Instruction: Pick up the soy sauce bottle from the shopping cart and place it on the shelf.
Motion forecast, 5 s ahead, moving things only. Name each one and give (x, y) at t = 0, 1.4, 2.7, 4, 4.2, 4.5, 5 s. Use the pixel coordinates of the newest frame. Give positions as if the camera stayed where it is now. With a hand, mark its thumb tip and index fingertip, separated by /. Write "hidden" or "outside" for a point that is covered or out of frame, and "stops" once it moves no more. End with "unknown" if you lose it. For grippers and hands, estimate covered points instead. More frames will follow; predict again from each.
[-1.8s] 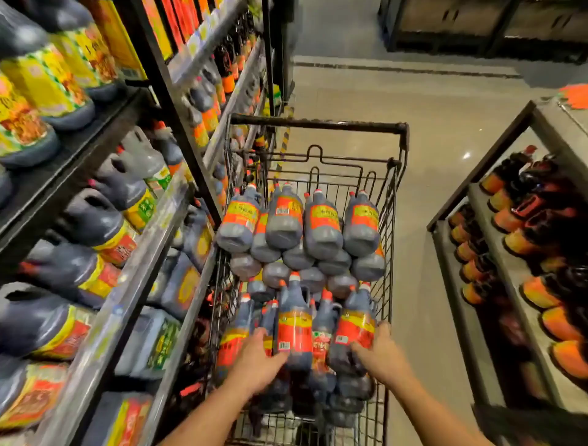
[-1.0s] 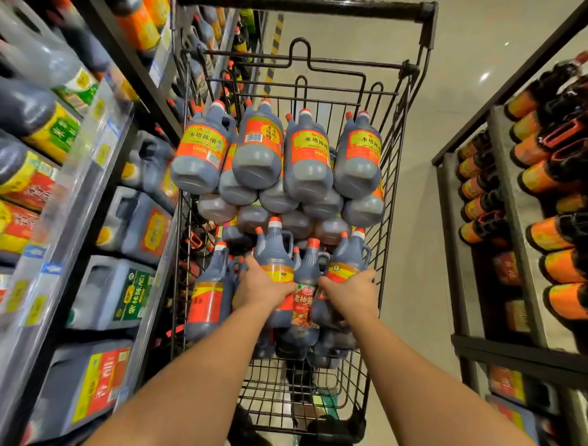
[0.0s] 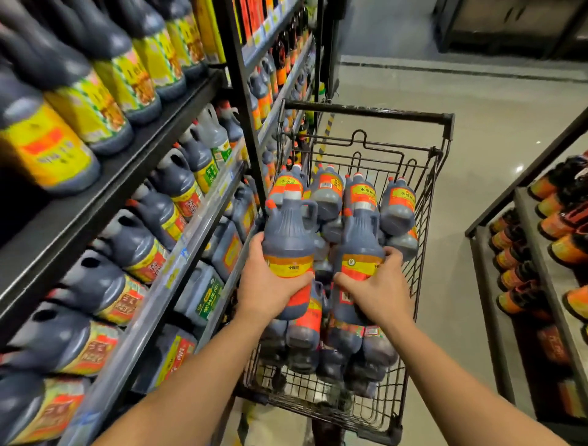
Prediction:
soy sauce bottle with red and yellow label: (288, 257) outside outside outside outside stops
soy sauce bottle with red and yellow label: (358, 262) outside outside outside stops
left hand: (313, 274)/(274, 232) outside outside outside outside (104, 266)/(19, 223) (274, 258)/(255, 238)
right hand: (333, 273)/(379, 249) outside outside outside outside (152, 226)/(177, 180) (316, 263)/(331, 241)

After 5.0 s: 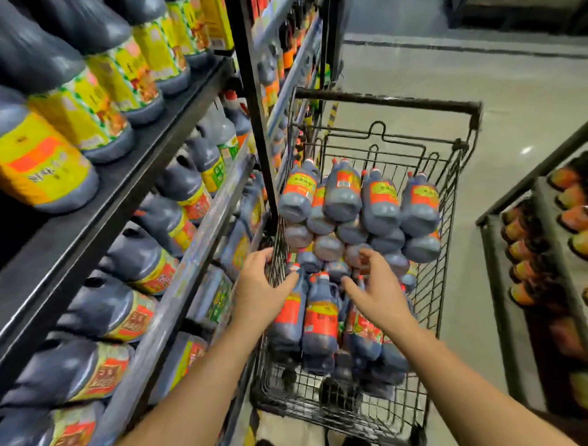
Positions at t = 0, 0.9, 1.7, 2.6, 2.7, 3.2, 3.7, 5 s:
soy sauce bottle with red and yellow label: (321, 317) (321, 317) (327, 317) (328, 314) (327, 310) (291, 254) (64, 310) outside
soy sauce bottle with green checkered label: (365, 326) (365, 326) (357, 317) (390, 292) (388, 287) (365, 249) (264, 236) outside
left hand: (295, 271)/(273, 248) (329, 324)/(309, 304) (340, 335)/(312, 298) (351, 320)/(318, 309) (349, 315)/(319, 301) (322, 277)/(279, 246) (131, 372)/outside outside
right hand: (341, 275)/(356, 250) (345, 308)/(390, 308) (345, 315)/(373, 300) (380, 293)/(407, 270) (378, 289)/(405, 265) (345, 274)/(383, 229) (206, 324)/(255, 229) outside

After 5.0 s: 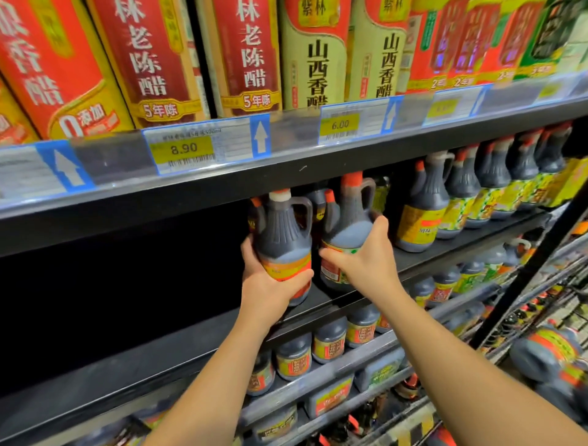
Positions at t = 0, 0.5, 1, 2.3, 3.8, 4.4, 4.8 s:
soy sauce bottle with red and yellow label: (284, 248) (290, 239) (290, 235) hidden hidden hidden hidden
left hand: (311, 272)/(258, 228) (312, 261)/(261, 219) (314, 269)/(256, 227) outside/(488, 421) outside outside outside/(473, 444)
right hand: (319, 250)/(361, 219) (314, 238)/(358, 198) (324, 247)/(372, 209) outside outside outside outside

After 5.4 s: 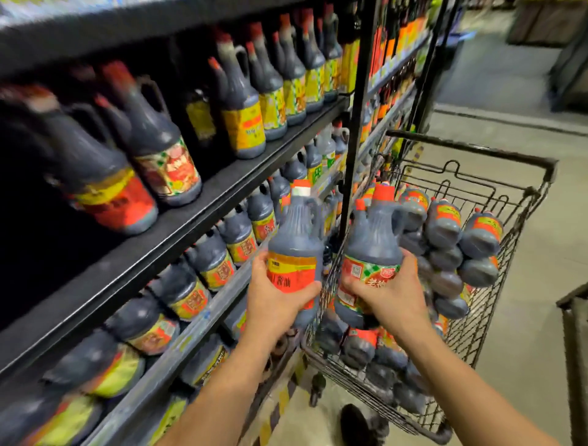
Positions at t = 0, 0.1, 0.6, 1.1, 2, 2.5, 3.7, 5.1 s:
soy sauce bottle with red and yellow label: (295, 257) (273, 257) (51, 313) outside outside outside outside hidden
soy sauce bottle with green checkered label: (370, 259) (349, 258) (157, 291) (9, 287) outside (3, 210) outside hidden
left hand: (320, 289)/(284, 252) (299, 291)/(260, 256) (136, 338)/(35, 305) outside outside outside (9, 288)/outside (373, 283)/(365, 269)
right hand: (344, 281)/(384, 251) (324, 284)/(364, 246) (157, 338)/(202, 240) (31, 340)/(68, 233) outside/(33, 186) outside/(39, 173) (6, 257)/(57, 211) (409, 305)/(416, 297)

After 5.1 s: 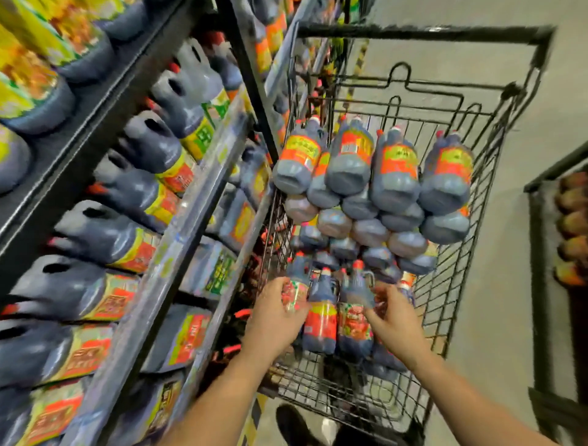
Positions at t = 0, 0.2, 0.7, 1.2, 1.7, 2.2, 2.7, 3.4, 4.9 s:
soy sauce bottle with red and yellow label: (321, 315) (321, 315) (321, 315) (321, 315) (326, 302) (331, 304) (327, 309) (134, 341) hidden
soy sauce bottle with green checkered label: (355, 313) (355, 313) (355, 308) (358, 305) (407, 299) (413, 297) (404, 292) (236, 280) outside
left hand: (308, 302)/(296, 281) (313, 308)/(301, 288) (307, 316)/(295, 298) (317, 323)/(306, 312) (339, 324)/(307, 295) (341, 326)/(312, 296) (348, 323)/(316, 298) (199, 352)/(104, 316) unknown
right hand: (363, 305)/(370, 292) (368, 314)/(384, 310) (336, 312)/(372, 310) (341, 309)/(368, 304) (386, 314)/(410, 296) (392, 315)/(416, 292) (384, 310)/(408, 284) (206, 341)/(233, 262) outside

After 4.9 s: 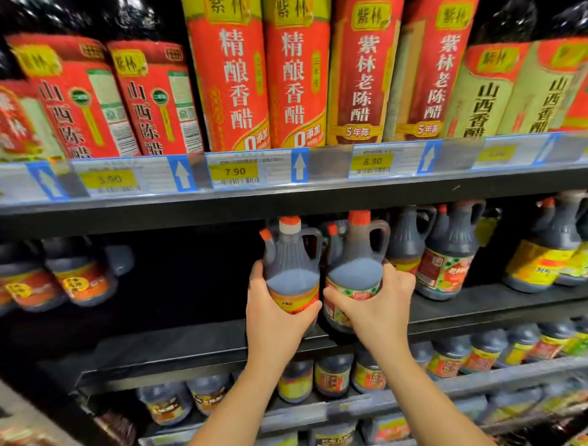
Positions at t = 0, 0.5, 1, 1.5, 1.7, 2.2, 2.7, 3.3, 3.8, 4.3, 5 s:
soy sauce bottle with red and yellow label: (292, 278) (295, 270) (295, 266) (296, 259) (293, 264) (296, 267) hidden hidden hidden hidden hidden
soy sauce bottle with green checkered label: (353, 274) (346, 265) (344, 262) (345, 259) (345, 261) (345, 272) (345, 272) hidden hidden hidden hidden
left hand: (324, 300)/(265, 253) (324, 293)/(269, 244) (323, 287)/(270, 243) (324, 286)/(267, 240) (321, 298)/(261, 243) (401, 354)/(358, 290) outside/(549, 433) outside outside outside outside
right hand: (325, 292)/(364, 272) (323, 278)/(372, 252) (322, 274)/(375, 243) (320, 276)/(378, 240) (330, 281)/(386, 244) (421, 336)/(462, 306) outside outside outside outside outside

